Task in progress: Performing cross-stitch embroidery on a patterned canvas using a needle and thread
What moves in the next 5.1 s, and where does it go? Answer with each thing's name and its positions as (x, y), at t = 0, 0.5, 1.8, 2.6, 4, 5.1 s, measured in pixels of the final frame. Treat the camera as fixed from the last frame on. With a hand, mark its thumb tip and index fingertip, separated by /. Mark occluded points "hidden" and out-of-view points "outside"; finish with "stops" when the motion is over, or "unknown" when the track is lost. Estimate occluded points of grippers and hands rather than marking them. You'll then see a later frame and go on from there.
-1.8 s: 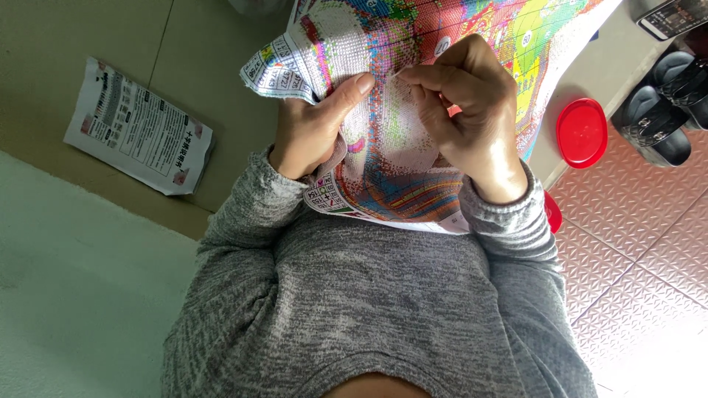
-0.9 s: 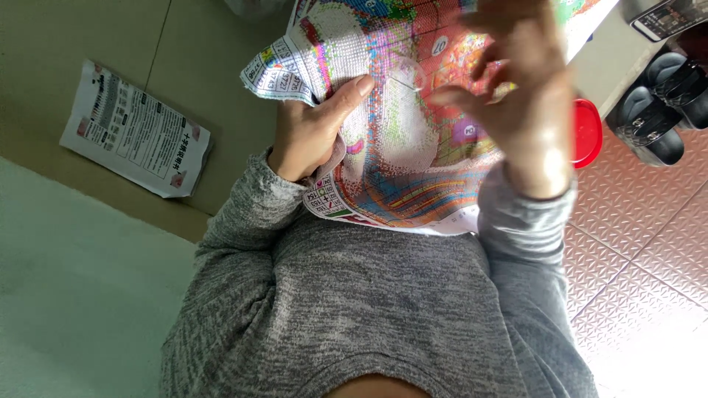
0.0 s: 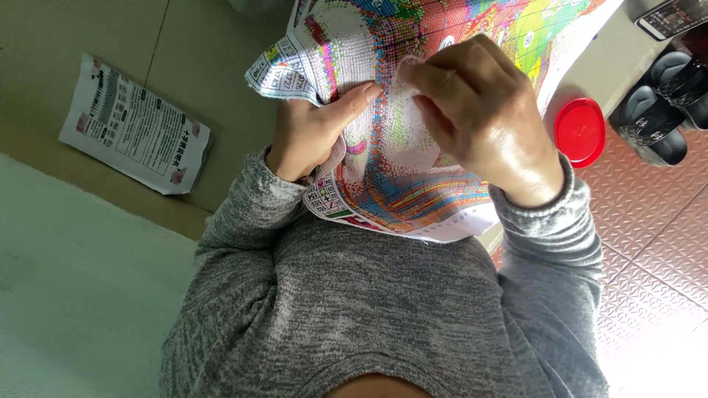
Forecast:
patterned cross-stitch canvas: (409, 119) (413, 118) (416, 117) (428, 98) (414, 111) (466, 107)
needle with pale thread: (398, 66) (398, 73) (398, 73) (364, 148) (443, 51) (420, 43)
left hand: (372, 95)/(367, 84) (378, 106)/(371, 93) (379, 91)/(358, 80) (374, 74)/(360, 58) (365, 94)/(349, 99) (419, 40)/(409, 49)
right hand: (415, 85)/(407, 65) (415, 51)/(408, 57) (405, 55)/(401, 68) (366, 161)/(366, 165) (496, 39)/(497, 42) (457, 34)/(451, 36)

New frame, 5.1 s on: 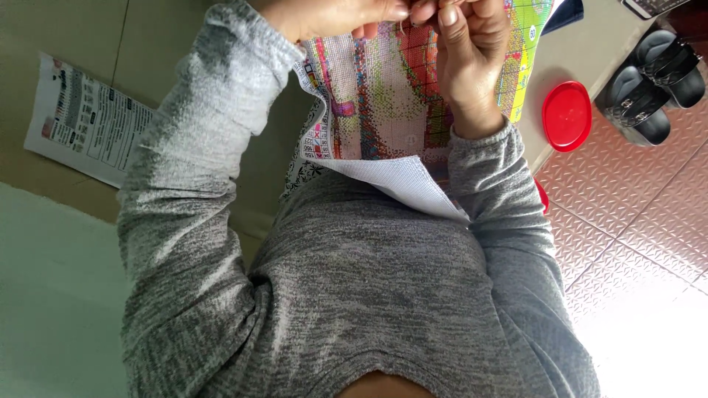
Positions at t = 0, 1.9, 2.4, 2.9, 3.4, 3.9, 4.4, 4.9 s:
needle with pale thread: (405, 20) hidden hidden hidden outside outside outside outside
red plastic tub of thread: (541, 197) (541, 197) (541, 197) (541, 197) (541, 197) (541, 197) (559, 186) (560, 181)
right hand: (446, 8)/(439, 10) (511, 162)/(513, 166) (508, 192)/(511, 194) (517, 225)/(522, 225) (527, 220)/(534, 218) (519, 193)/(528, 191) (508, 200)/(506, 194) (512, 184)/(514, 181)

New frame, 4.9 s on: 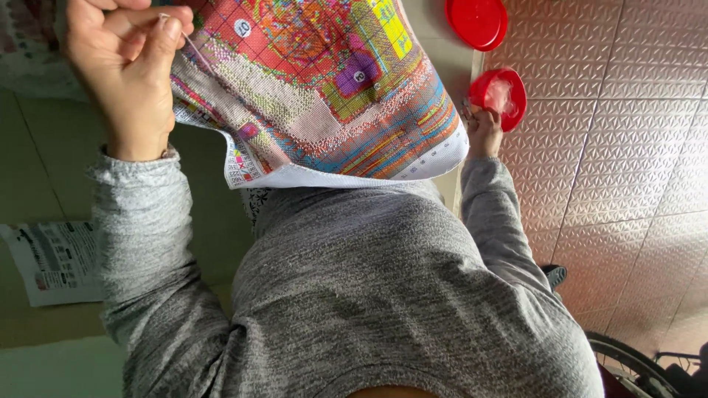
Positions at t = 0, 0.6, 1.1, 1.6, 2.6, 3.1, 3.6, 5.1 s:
patterned cross-stitch canvas: (321, 94) (321, 94) (321, 94) (321, 94) (321, 94) (321, 94) (321, 94) (264, 130)
needle with pale thread: (186, 39) hidden hidden (215, 41) hidden hidden hidden (221, 104)
red plastic tub of thread: (498, 98) (407, 87) stops
small metal thread snips: (473, 113) (491, 93) (333, 19) (230, 45) hidden hidden hidden hidden
left hand: (173, 15)/(138, 10) (187, 24)/(182, 54) (206, 28)/(206, 52) (204, 43)/(200, 42) unknown
right hand: (472, 120)/(473, 116) (491, 95)/(486, 88) (335, 42)/(308, 5) (239, 70)/(227, 19) outside (193, 69)/(186, 68) (212, 15)/(223, 31) (225, 93)/(225, 93)

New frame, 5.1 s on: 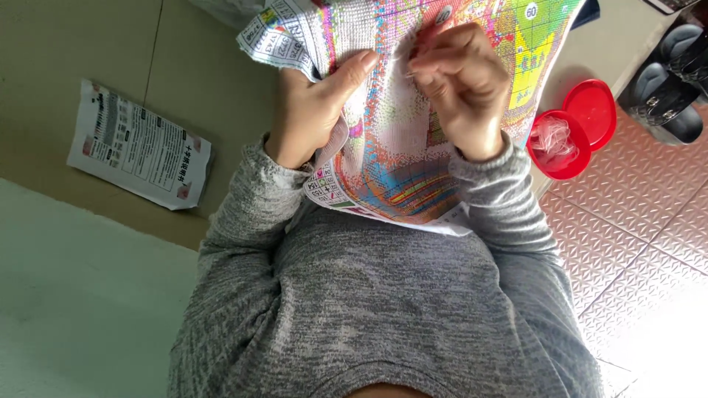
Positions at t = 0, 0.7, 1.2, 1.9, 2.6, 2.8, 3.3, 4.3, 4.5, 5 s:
patterned cross-stitch canvas: (404, 111) (411, 115) (410, 116) (415, 120) (415, 118) (410, 121) (411, 115) stops
needle with pale thread: (407, 73) (396, 59) (396, 61) (399, 59) (393, 56) (402, 59) (428, 66) (424, 35) (399, 63) (394, 65)
left hand: (352, 78)/(373, 54) (375, 70)/(371, 72) (356, 84)/(370, 65) (373, 69)/(352, 81) (375, 68)/(373, 75) (370, 71)/(373, 75) (369, 76)/(365, 72) (378, 65)/(361, 92) (377, 71)/(374, 76) (378, 71)/(350, 89)
right hand: (420, 66)/(416, 65) (414, 64)/(404, 55) (417, 57)/(405, 54) (408, 43)/(402, 51) (399, 57)/(402, 50) (386, 61)/(391, 58) (452, 59)/(456, 56) (472, 34)/(462, 47) (424, 57)/(414, 61) (418, 68)/(403, 57)

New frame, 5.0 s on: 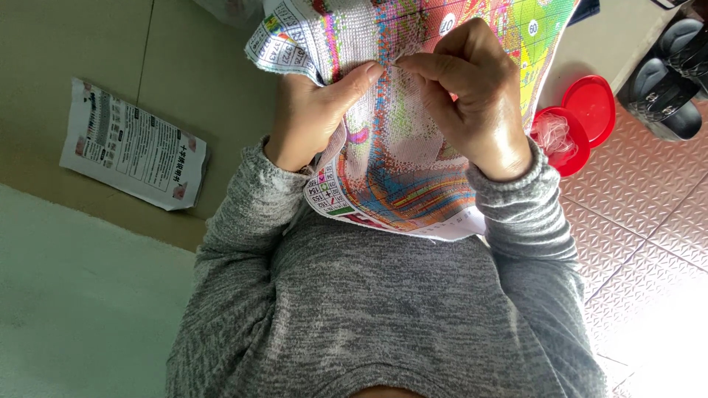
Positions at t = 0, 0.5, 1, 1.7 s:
left hand: (377, 70)/(349, 89) (370, 83)/(376, 70) (377, 78)/(354, 91) (368, 90)/(380, 65)
right hand: (418, 67)/(403, 56) (413, 65)/(402, 59) (409, 52)/(403, 58) (404, 52)/(405, 55)

